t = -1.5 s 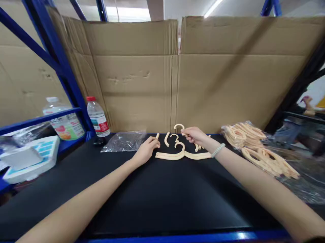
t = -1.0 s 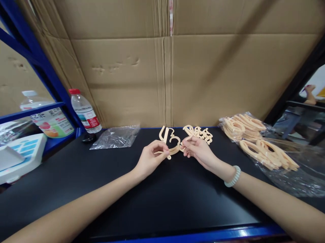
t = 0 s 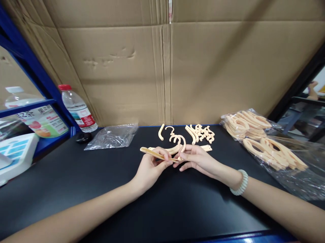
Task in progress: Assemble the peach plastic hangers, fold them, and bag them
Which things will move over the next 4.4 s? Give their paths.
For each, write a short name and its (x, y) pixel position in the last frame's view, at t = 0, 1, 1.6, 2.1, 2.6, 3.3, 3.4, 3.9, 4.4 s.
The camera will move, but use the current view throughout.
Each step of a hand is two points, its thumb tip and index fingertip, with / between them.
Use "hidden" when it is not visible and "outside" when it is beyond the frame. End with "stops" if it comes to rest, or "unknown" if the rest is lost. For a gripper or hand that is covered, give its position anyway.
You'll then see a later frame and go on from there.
peach hanger arm: (157, 155) (158, 154) (157, 149) (157, 148) (155, 148) (155, 148) (155, 149) (155, 150) (152, 152)
peach hanger hook: (181, 139) (181, 141) (181, 140) (179, 139) (177, 138) (171, 142) (170, 143) (170, 145) (165, 144)
peach hanger arm: (191, 134) (191, 134) (191, 134) (190, 131) (185, 135) (185, 135) (183, 137) (184, 147) (182, 143)
left hand: (174, 160)/(168, 162) (177, 163)/(171, 164) (179, 162)/(172, 158) (176, 158)/(169, 154) (174, 157)/(167, 153) (174, 159)/(163, 152) (174, 160)/(164, 154) (175, 164)/(164, 157) (176, 163)/(164, 157)
right hand: (178, 155)/(178, 156) (174, 156)/(181, 158) (174, 158)/(175, 157) (193, 141)/(191, 144) (198, 129)/(192, 128) (181, 152)/(180, 153) (179, 156)/(179, 155) (176, 163)/(177, 160) (174, 162)/(179, 162)

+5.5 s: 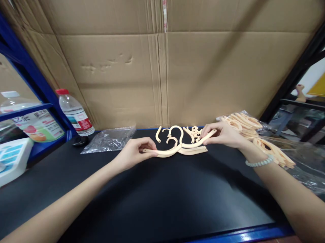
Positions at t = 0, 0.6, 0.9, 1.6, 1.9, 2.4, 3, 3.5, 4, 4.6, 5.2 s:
peach hanger hook: (178, 130) (177, 138) stops
peach hanger arm: (199, 142) (190, 149) (190, 149) (192, 148) (193, 149) stops
left hand: (158, 154)/(156, 152) (156, 158)/(156, 161) (155, 157)/(155, 161) (154, 158)/(156, 158) (155, 156)/(158, 157) (155, 158)/(158, 156) (154, 159)/(157, 155) (154, 157)/(156, 153) (144, 148)/(148, 154) (145, 143)/(149, 146) (159, 133)/(156, 131)
right hand: (203, 144)/(204, 139) (198, 155)/(200, 156) (200, 153)/(200, 154) (202, 155)/(196, 147) (204, 155)/(200, 149) (204, 153)/(200, 148) (205, 140)/(202, 142) (208, 136)/(209, 141) (210, 134)/(210, 138) (205, 132)/(201, 137) (167, 132)/(171, 130)

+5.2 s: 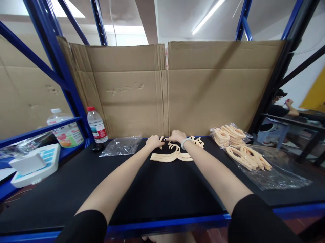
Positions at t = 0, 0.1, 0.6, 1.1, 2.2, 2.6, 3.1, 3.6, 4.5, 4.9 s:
peach hanger arm: (161, 140) (161, 141) (159, 138) (162, 156) (162, 161) (162, 160) (161, 155) (158, 155) stops
peach hanger hook: (168, 139) (167, 139) (177, 127) (183, 140) (177, 146) (178, 145) (179, 145) (172, 145) (169, 145) (165, 149)
peach hanger arm: (188, 142) (188, 142) (188, 142) (188, 142) (188, 142) (188, 142) (188, 142) (187, 142) (174, 144) (184, 145)
left hand: (162, 142)/(159, 139) (162, 142)/(160, 140) (161, 141)/(161, 142) (170, 158)/(166, 157) (172, 164)/(168, 164) (174, 162)/(172, 163) (172, 158)/(167, 157) (173, 163)/(167, 162) (172, 161)/(166, 158) (173, 163)/(167, 159)
right hand: (169, 141)/(172, 139) (167, 140)/(170, 139) (174, 136)/(176, 139) (179, 152)/(179, 154) (175, 158)/(177, 161) (175, 158)/(178, 159) (174, 159)/(178, 159) (190, 146)/(186, 146) (182, 150)/(180, 153) (180, 154)/(179, 155)

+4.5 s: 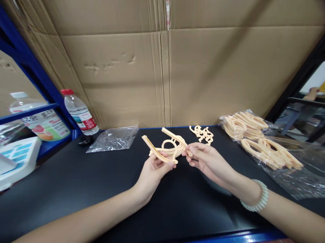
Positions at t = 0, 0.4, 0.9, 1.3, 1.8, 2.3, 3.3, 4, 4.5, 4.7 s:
assembled peach plastic hanger: (179, 153) (179, 153) (179, 153) (179, 153) (179, 153) (179, 153) (182, 152) (171, 148) (164, 142) (167, 137)
peach hanger arm: (165, 150) (165, 150) (165, 150) (165, 150) hidden hidden (165, 149) (154, 147) (147, 143) (151, 139)
peach hanger hook: (179, 137) (179, 137) (179, 137) (179, 137) (179, 137) (179, 137) (179, 136) (167, 133) (160, 131) (163, 128)
peach hanger arm: (200, 147) (200, 147) (200, 147) (200, 147) (200, 147) (198, 147) (196, 147) (185, 142) (177, 138) (179, 134)
peach hanger arm: (156, 152) (157, 152) (160, 153) (159, 155) (158, 152) (161, 151) (166, 159) (155, 156) (149, 151) (153, 144)
peach hanger hook: (172, 142) (166, 148) (170, 155) (172, 151) (172, 143) (180, 133) (182, 143) (170, 140) (163, 136) (166, 132)
peach hanger arm: (177, 138) (190, 139) (186, 149) (187, 150) (189, 146) (198, 149) (197, 160) (184, 156) (177, 149) (180, 143)
left hand: (176, 163)/(168, 156) (177, 165)/(169, 158) (180, 169)/(173, 161) (180, 167)/(171, 162) (179, 165)/(172, 159) (162, 150)/(159, 148) (181, 181)/(178, 156) (169, 176)/(162, 153) (166, 165)/(155, 146) (169, 157)/(160, 141)
right hand: (190, 148)/(186, 151) (186, 153)/(185, 153) (180, 164)/(179, 161) (180, 166)/(181, 162) (180, 163)/(183, 160) (204, 151)/(204, 151) (190, 165)/(190, 147) (180, 159)/(177, 145) (174, 151)/(170, 139) (177, 144)/(172, 135)

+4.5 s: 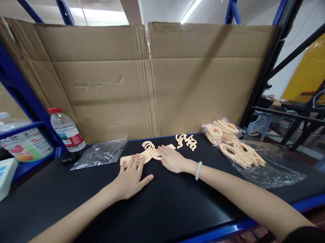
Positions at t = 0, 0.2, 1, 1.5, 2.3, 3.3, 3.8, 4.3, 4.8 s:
assembled peach plastic hanger: (152, 153) (155, 148) (164, 146) stops
peach hanger arm: (136, 156) (141, 151) (151, 146) stops
peach hanger hook: (148, 142) (151, 139) (162, 137) stops
peach hanger arm: (164, 148) (167, 144) (175, 143) stops
peach hanger arm: (137, 163) (141, 156) (151, 152) (151, 153) (151, 152) (151, 155) (150, 158) (150, 163) (149, 159)
peach hanger hook: (150, 147) (154, 143) (163, 139) (162, 140) (163, 139) (162, 141) (161, 142) (160, 147) (158, 133)
peach hanger arm: (164, 159) (167, 152) (176, 150) (176, 152) (176, 151) (177, 152) (176, 154) stops
left hand: (153, 175)/(143, 158) (156, 167)/(148, 152) (164, 163)/(157, 149) (158, 164)/(155, 148) (151, 167)/(154, 156) (150, 167)/(153, 156) (149, 168)/(154, 159) (148, 163)/(152, 165) (147, 161)/(153, 158)
right hand: (161, 161)/(158, 150) (164, 155)/(160, 145) (172, 152)/(170, 143) (173, 155)/(171, 144) (186, 152)/(182, 152) (192, 147)/(187, 145) (192, 139)/(188, 136) (192, 141)/(196, 137) (188, 149)/(189, 145)

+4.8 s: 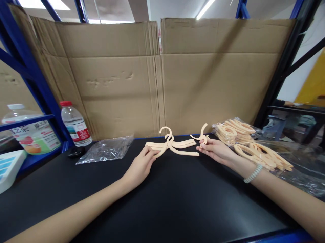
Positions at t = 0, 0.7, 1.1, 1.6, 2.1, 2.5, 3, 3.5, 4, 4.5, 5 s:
peach hanger arm: (157, 155) (157, 156) (158, 157) (158, 156) (159, 155) (155, 156) (153, 165) (155, 168) (154, 169) (152, 173) (151, 173)
peach hanger hook: (167, 128) (167, 136) (168, 137) (169, 136) (167, 128) (163, 129) (166, 147) (168, 151) (168, 151) (169, 153) (169, 153)
peach hanger arm: (184, 153) (183, 154) (184, 154) (184, 153) (184, 151) (181, 147) (184, 157) (186, 163) (185, 164) (186, 165) (185, 166)
notched peach hanger extension: (203, 134) (202, 142) (202, 143) (204, 140) (206, 138) (206, 136) (210, 145) (213, 159) hidden hidden hidden
left hand: (155, 157)/(161, 154) (154, 157)/(160, 157) (155, 158)/(160, 158) (155, 159)/(160, 159) (156, 158)/(163, 156) (155, 158)/(161, 154) (145, 167)/(151, 168) (152, 169)/(155, 170) (152, 170)/(156, 169) (152, 164)/(152, 165) (153, 173)/(155, 167)
right hand: (200, 147)/(201, 142) (196, 149)/(200, 150) (197, 152)/(202, 152) (196, 151)/(201, 149) (195, 150)/(202, 148) (197, 145)/(198, 142) (207, 147)/(203, 145) (210, 163)/(211, 161) (199, 167)/(197, 164) (201, 168)/(201, 167) (199, 170)/(200, 169)

